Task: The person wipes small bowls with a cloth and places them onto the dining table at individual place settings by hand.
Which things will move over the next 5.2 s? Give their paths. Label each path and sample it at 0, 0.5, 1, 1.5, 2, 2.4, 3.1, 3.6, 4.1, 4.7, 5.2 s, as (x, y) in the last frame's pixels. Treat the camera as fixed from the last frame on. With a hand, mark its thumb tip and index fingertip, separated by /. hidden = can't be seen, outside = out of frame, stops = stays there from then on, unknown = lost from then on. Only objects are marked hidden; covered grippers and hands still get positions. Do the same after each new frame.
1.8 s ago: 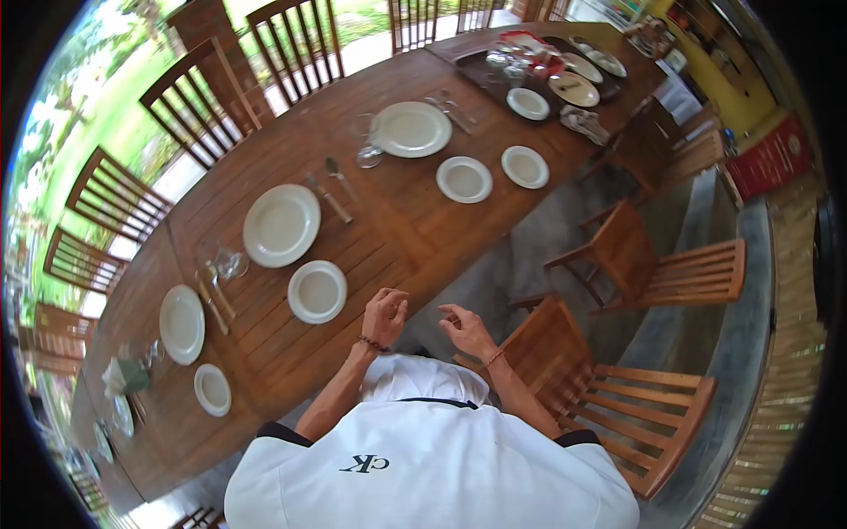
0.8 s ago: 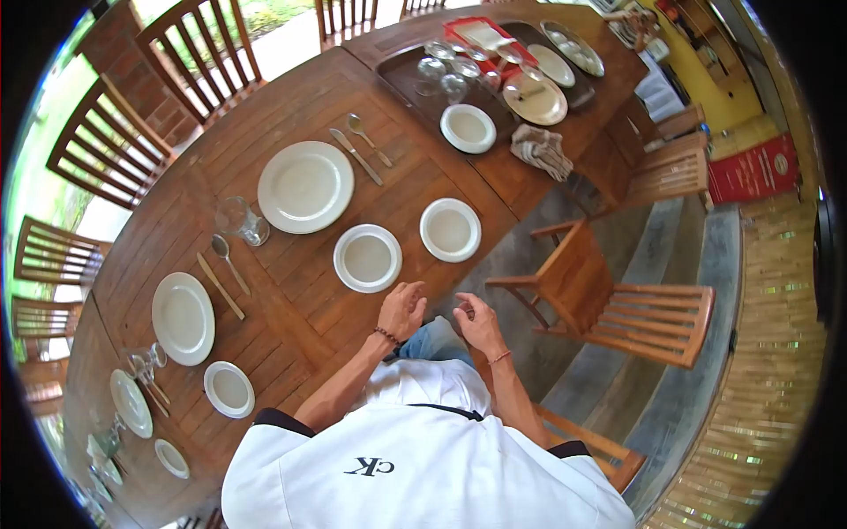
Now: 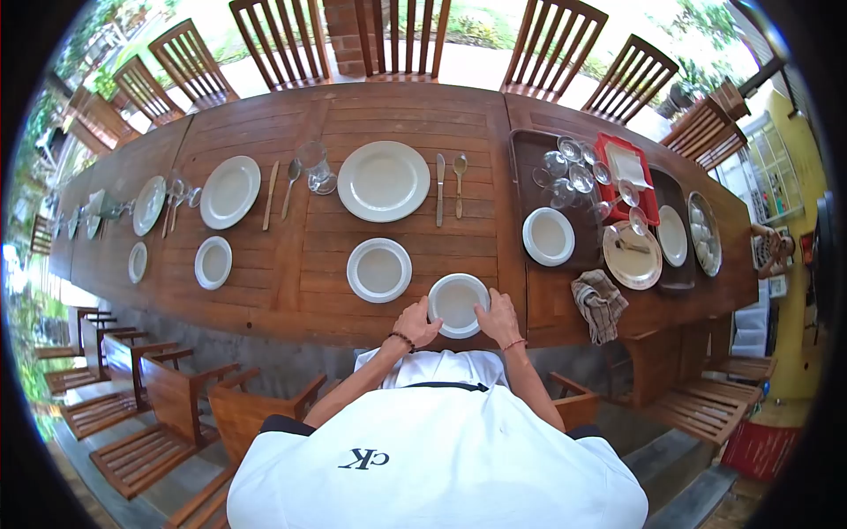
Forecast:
small white bowl: (459, 305) (460, 305) (461, 309) (404, 319) (276, 341) (217, 378) (152, 363) (131, 344) (94, 334) (85, 318) (71, 281)
left hand: (441, 322)/(427, 307) (446, 320)/(431, 303) (436, 313)/(428, 301) (377, 328)/(371, 326) (269, 355)/(262, 356) (221, 391)/(215, 394) (165, 379)/(163, 384) (141, 360)/(137, 362) (105, 346)/(103, 347) (96, 332)/(95, 336) (80, 292)/(78, 290)
right hand: (477, 305)/(492, 290) (477, 312)/(489, 295) (486, 307)/(492, 292) (431, 307)/(434, 298) (293, 320)/(292, 307) (227, 357)/(222, 343) (157, 340)/(156, 337) (141, 323)/(138, 317) (103, 316)/(102, 309) (96, 305)/(95, 298) (84, 273)/(86, 270)

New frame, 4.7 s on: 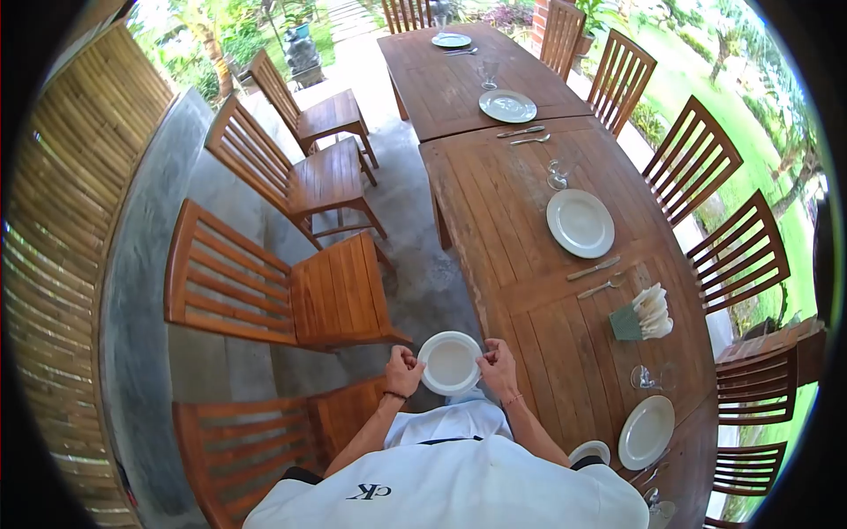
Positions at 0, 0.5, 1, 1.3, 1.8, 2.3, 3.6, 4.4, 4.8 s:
small white bowl: (450, 364) (486, 277) (519, 247) (519, 240) (522, 238) stops
left hand: (422, 364)/(410, 355) (464, 264)/(462, 251) (511, 223)/(517, 219) (514, 219)/(519, 216) (515, 218)/(522, 215) (507, 222)/(519, 215) (500, 450)/(504, 452) outside outside
right hand: (479, 359)/(486, 345) (515, 284)/(521, 283) (530, 271)/(536, 272) (527, 263)/(535, 265) (529, 260)/(538, 264) (523, 257)/(537, 264) (475, 458)/(489, 467) outside outside

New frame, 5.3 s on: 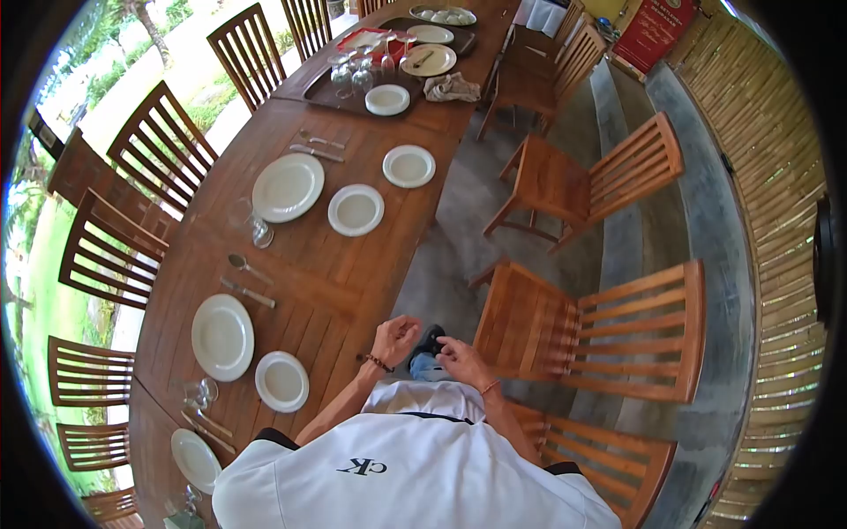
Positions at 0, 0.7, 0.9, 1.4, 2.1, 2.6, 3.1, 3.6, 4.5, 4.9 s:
small white bowl: (409, 165) (409, 165) (409, 165) (409, 165) (400, 159) (401, 163) (401, 162) (395, 160) (399, 149) (400, 156)
left hand: (414, 327)/(417, 325) (429, 199)/(414, 195) (421, 193)/(404, 194) (406, 179)/(389, 196) (410, 166)/(395, 183) (421, 159)/(402, 172) (414, 164)/(390, 178) (412, 163)/(387, 176) (403, 158)/(384, 167) (396, 167)/(386, 175)
right hand: (439, 357)/(439, 341) (450, 216)/(447, 206) (440, 179)/(437, 169) (407, 151)/(403, 137) (408, 146)/(396, 138) (412, 149)/(398, 144) (413, 153)/(405, 148) (406, 146)/(396, 138) (405, 133)/(401, 132) (406, 136)/(409, 139)

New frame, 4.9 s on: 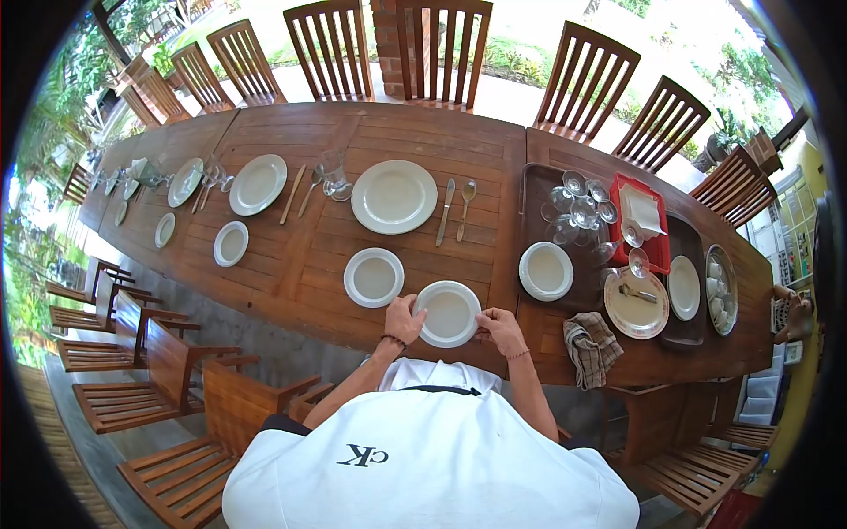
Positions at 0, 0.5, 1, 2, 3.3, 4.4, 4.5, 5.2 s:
small white bowl: (447, 313) (437, 320) (413, 324) (215, 349) (135, 302) (96, 250) (93, 245) (89, 237)
left hand: (426, 312)/(417, 302) (420, 309)/(413, 301) (392, 318)/(386, 311) (206, 352)/(211, 354) (137, 316)/(139, 317) (98, 264)/(99, 264) (94, 258)/(95, 258) (91, 244)/(91, 243)
right hand: (477, 314)/(477, 319) (478, 314)/(483, 316) (443, 314)/(445, 309) (228, 329)/(231, 327) (145, 288)/(147, 289) (105, 240)/(104, 238) (104, 236)/(102, 234) (97, 232)/(99, 229)

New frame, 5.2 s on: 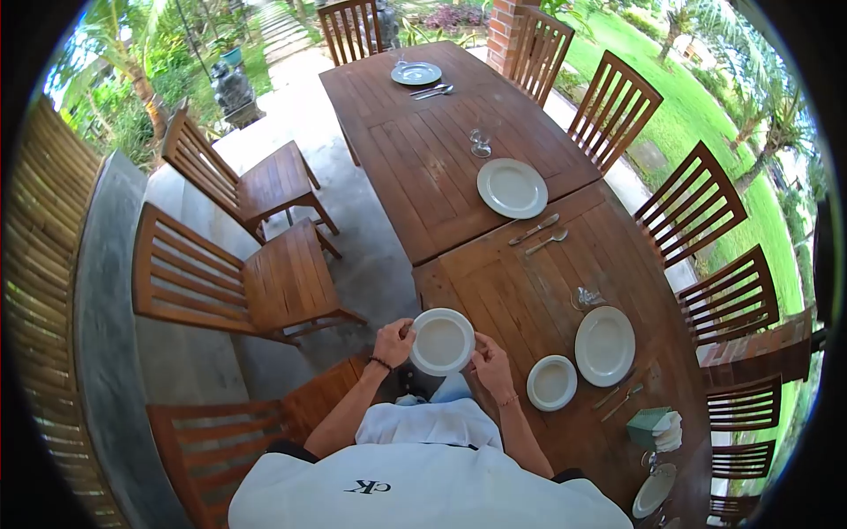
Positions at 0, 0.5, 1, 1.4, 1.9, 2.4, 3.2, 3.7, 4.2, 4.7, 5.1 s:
small white bowl: (441, 343) (449, 282) (448, 231) (453, 217) (458, 216) stops
left hand: (413, 331)/(411, 322) (425, 270)/(424, 262) (435, 219)/(439, 209) (444, 202)/(452, 193) (447, 202)/(458, 192) (464, 252)/(475, 250) (468, 496)/(468, 498) outside outside outside outside
right hand: (474, 355)/(474, 338) (476, 295)/(480, 282) (466, 249)/(472, 246) (463, 240)/(473, 239) (462, 241)/(471, 243) (452, 295)/(455, 291) (447, 493)/(452, 491) outside outside outside outside

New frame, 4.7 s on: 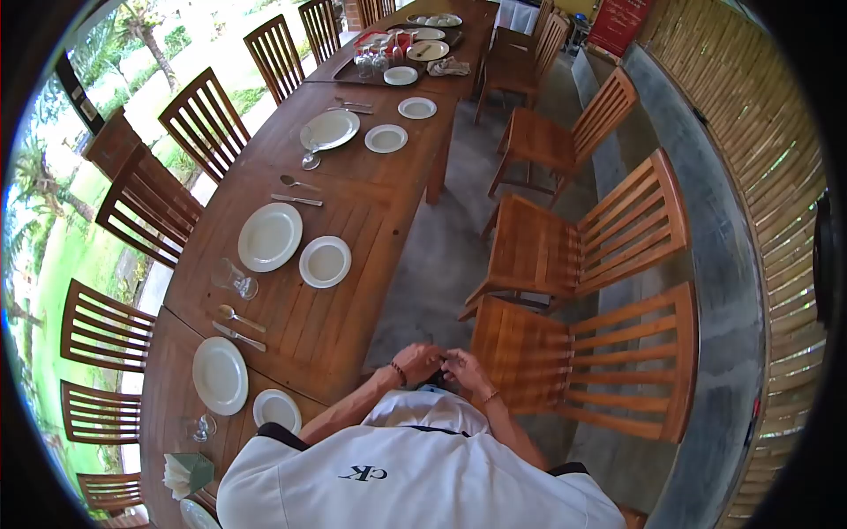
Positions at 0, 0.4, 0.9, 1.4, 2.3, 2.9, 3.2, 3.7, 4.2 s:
small white bowl: (417, 108) (417, 108) (417, 108) (417, 108) (414, 112) (391, 118) (384, 172) (426, 302) (405, 389)
left hand: (436, 363)/(443, 354) (463, 291)/(464, 287) (447, 176)/(447, 171) (422, 140)/(419, 139) (419, 116)/(412, 122) (392, 132)/(384, 139) (388, 191)/(381, 199) (444, 328)/(439, 335) (429, 399)/(424, 412)
right hand: (445, 362)/(442, 356) (465, 292)/(461, 289) (465, 197)/(461, 194) (430, 125)/(427, 124) (414, 102)/(410, 98) (387, 102)/(381, 102) (377, 151)/(368, 152) (407, 277)/(397, 287) (378, 377)/(372, 391)

